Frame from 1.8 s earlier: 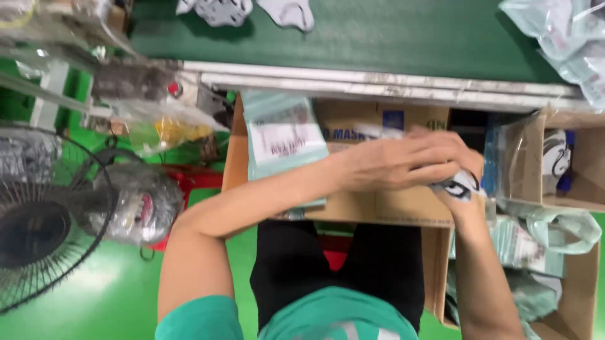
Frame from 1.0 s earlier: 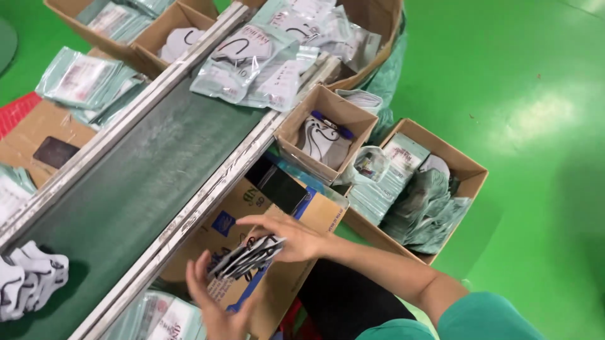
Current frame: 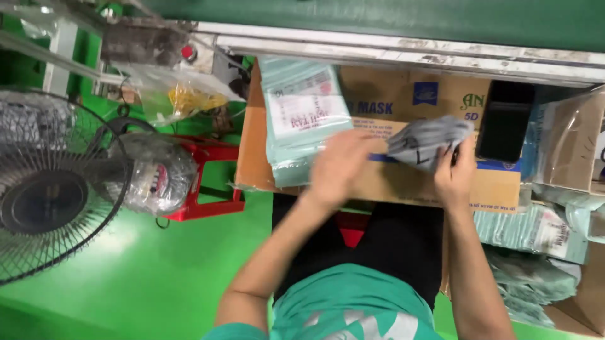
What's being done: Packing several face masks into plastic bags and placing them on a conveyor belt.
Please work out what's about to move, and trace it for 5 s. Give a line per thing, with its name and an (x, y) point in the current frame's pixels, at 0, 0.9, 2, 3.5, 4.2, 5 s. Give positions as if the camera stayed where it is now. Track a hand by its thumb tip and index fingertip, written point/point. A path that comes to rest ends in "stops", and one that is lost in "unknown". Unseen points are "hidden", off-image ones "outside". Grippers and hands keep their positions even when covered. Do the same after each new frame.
stack of grey face masks: (427, 142) (382, 142) hidden hidden hidden hidden
mint green plastic mask bag: (304, 106) (352, 99) (409, 178) outside stops
stack of grey face masks: outside outside outside outside (415, 84) (418, 150)
left hand: (365, 155)/(367, 131) (361, 155)/(364, 146) (420, 188)/(425, 154) (351, 150)/(341, 118) (374, 109)/(376, 81) (398, 154)/(397, 130)
right hand: (444, 142)/(444, 130) (388, 130)/(401, 123) (435, 195)/(429, 178) (435, 44)/outside (448, 36)/(451, 37) (506, 181)/(509, 107)

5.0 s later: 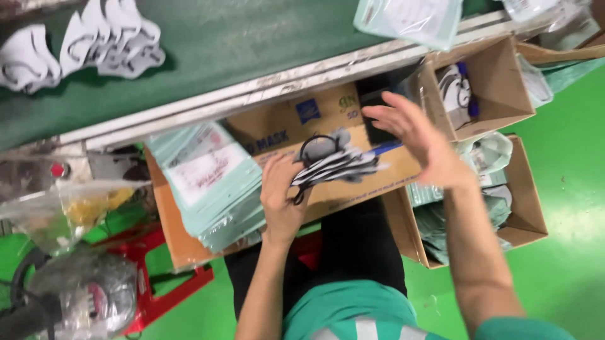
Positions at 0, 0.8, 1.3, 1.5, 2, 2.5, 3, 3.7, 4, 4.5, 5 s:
mint green plastic mask bag: (411, 17) (411, 17) (411, 17) (466, 5) hidden hidden hidden hidden hidden hidden hidden
stack of grey face masks: (336, 165) (506, 79) (492, 112) stops
stack of grey face masks: (113, 40) (113, 40) (113, 40) (165, 20) (215, 13) outside (377, 196) (319, 208) (330, 172) (242, 241) (274, 231)
mint green plastic mask bag: (200, 170) (200, 170) (200, 170) (200, 170) (200, 170) (200, 170) (200, 170) (200, 170) (200, 170) (233, 187) (273, 149)
pile of bagged face masks: (495, 44) (495, 44) (495, 44) (495, 44) (599, 8) (597, 46) hidden hidden hidden hidden hidden
left hand: (315, 180)/(302, 163) (298, 175)/(266, 130) (186, 104)/(136, 57) (180, 75)/(155, 36) (167, 72)/(168, 39) (249, 75)/(256, 27) (344, 188)/(350, 155) (329, 200)/(309, 162) (283, 211)/(273, 193) (250, 205)/(249, 198) (280, 217)/(260, 211)
right hand: (389, 181)/(367, 118) (516, 95)/(529, 70) unknown

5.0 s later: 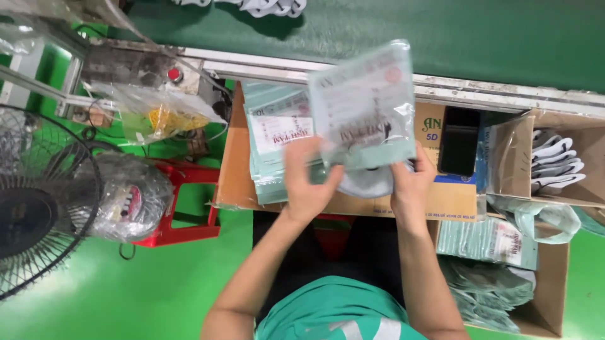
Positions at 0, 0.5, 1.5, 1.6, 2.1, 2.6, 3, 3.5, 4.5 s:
stack of grey face masks: (369, 161) (356, 136) (384, 188) (388, 195) (389, 197) hidden hidden hidden hidden
mint green plastic mask bag: (364, 106) (342, 124) (383, 173) (385, 181) (389, 185) (520, 64) (574, 50) stops
stack of grey face masks: (272, 7) (272, 7) (272, 7) (272, 7) (272, 7) (272, 7) outside (397, 150) (351, 154)
left hand: (348, 168)/(337, 152) (348, 162)/(343, 149) (364, 177)/(365, 166) (351, 173)/(351, 162) (362, 178)/(362, 173) (307, 153)/(288, 119) (309, 146)/(293, 116) (375, 166)/(368, 130) (298, 159)/(297, 154)
right hand: (384, 151)/(388, 140) (375, 173)/(369, 165) (441, 171)/(450, 153) (441, 167)/(450, 155) (415, 170)/(417, 171) (428, 84)/(436, 54) (271, 19)/(245, 11) (396, 167)/(434, 113) (377, 141)/(371, 132)

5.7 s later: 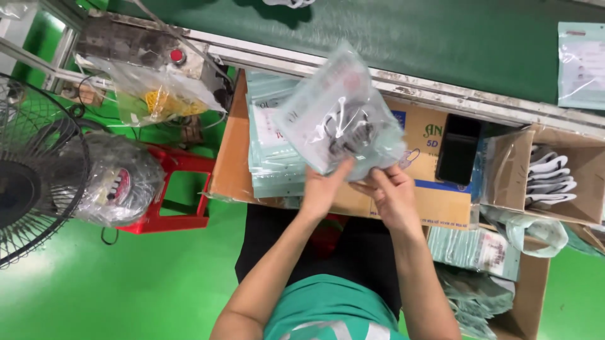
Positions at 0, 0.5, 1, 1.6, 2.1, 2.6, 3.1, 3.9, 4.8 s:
stack of grey face masks: (350, 130) (368, 162) (391, 204) hidden hidden hidden hidden hidden hidden
mint green plastic mask bag: (338, 115) (374, 186) (395, 195) (474, 74) (534, 86) stops
stack of grey face masks: outside outside outside outside outside (392, 157) (391, 163) (331, 169) (363, 128)
mint green plastic mask bag: (269, 123) (269, 123) (269, 123) (269, 123) (269, 123) (269, 123) (269, 123) (283, 138) (362, 133)
left hand: (346, 155)/(344, 146) (372, 181)/(371, 156) (356, 177)/(351, 175) (342, 160)/(324, 120) (304, 140)/(289, 109) (381, 174)/(374, 126) (375, 174)/(375, 133) (311, 154)/(311, 149) (369, 196)/(367, 180)
right hand: (376, 169)/(369, 157) (388, 188)/(392, 179) (427, 169)/(428, 168) (458, 106)/(481, 86) (287, 6)/outside (388, 176)/(412, 125) (395, 174)/(407, 150) (344, 158)/(349, 152) (382, 167)/(379, 158)

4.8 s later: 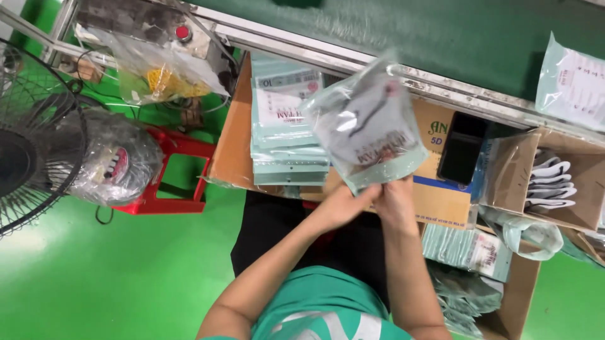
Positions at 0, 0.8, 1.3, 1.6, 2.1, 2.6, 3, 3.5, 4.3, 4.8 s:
stack of grey face masks: (369, 123) (384, 213) (373, 201) hidden hidden hidden hidden hidden hidden hidden
mint green plastic mask bag: (367, 127) (384, 200) (387, 195) (527, 73) (561, 74) stops
stack of grey face masks: outside outside outside outside (272, 2) (403, 156) (390, 164) (361, 142) (360, 156) (353, 140)
mint green plastic mask bag: (284, 106) (284, 106) (284, 106) (284, 106) (284, 106) (284, 106) (284, 106) (291, 113) (358, 116) (340, 128)
left hand: (370, 191)/(368, 175) (354, 173)/(346, 174) (366, 173)/(365, 166) (306, 145)/(295, 118) (291, 111)/(272, 65) (386, 178)/(382, 126) (381, 181)/(374, 131) (295, 143)/(296, 139) (337, 167)/(327, 152) (346, 166)/(340, 152)
right hand: (385, 163)/(382, 154) (430, 170)/(430, 168) (404, 171)/(409, 162) (439, 76)/(456, 41) (314, 17)/(300, 4) (390, 174)/(429, 129) (383, 182)/(419, 143) (386, 135)/(374, 132) (379, 155)/(381, 153) (372, 174)/(368, 172)

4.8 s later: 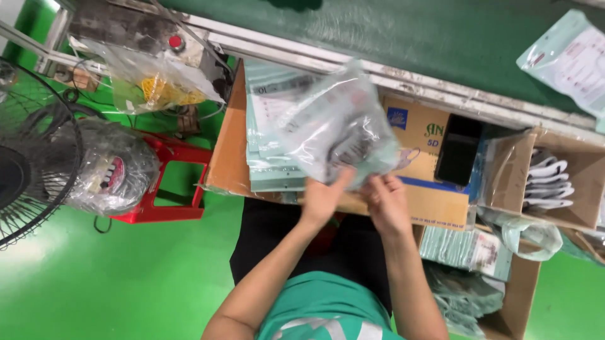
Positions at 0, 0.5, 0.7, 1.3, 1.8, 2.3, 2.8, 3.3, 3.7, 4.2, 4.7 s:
stack of grey face masks: (352, 140) (372, 172) (384, 192) (380, 204) hidden hidden hidden hidden hidden hidden hidden
mint green plastic mask bag: (338, 127) (377, 184) (380, 184) (384, 192) (390, 172) (462, 64) stops
stack of grey face masks: outside outside outside outside outside outside (255, 87) (389, 176) (392, 177) (336, 155) (322, 161)
mint green plastic mask bag: (271, 111) (271, 111) (271, 111) (271, 111) (271, 111) (271, 111) (271, 111) (271, 111) (271, 111) (286, 115) (279, 124)
left hand: (346, 167)/(339, 153) (370, 184)/(370, 165) (354, 173)/(354, 165) (367, 185)/(364, 179) (358, 168)/(355, 154) (304, 150)/(294, 123) (305, 119)/(291, 81) (383, 200)/(374, 143) (371, 187)/(366, 142) (307, 150)/(301, 146) (302, 153)/(306, 145)
right hand: (372, 174)/(369, 172) (392, 189)/(399, 174) (423, 177)/(435, 165) (406, 181)/(404, 181) (403, 168)/(408, 166) (318, 39)/outside (346, 97)/(320, 71) (383, 191)/(413, 145) (395, 183)/(409, 155) (365, 144)/(358, 132) (340, 148)/(339, 136)

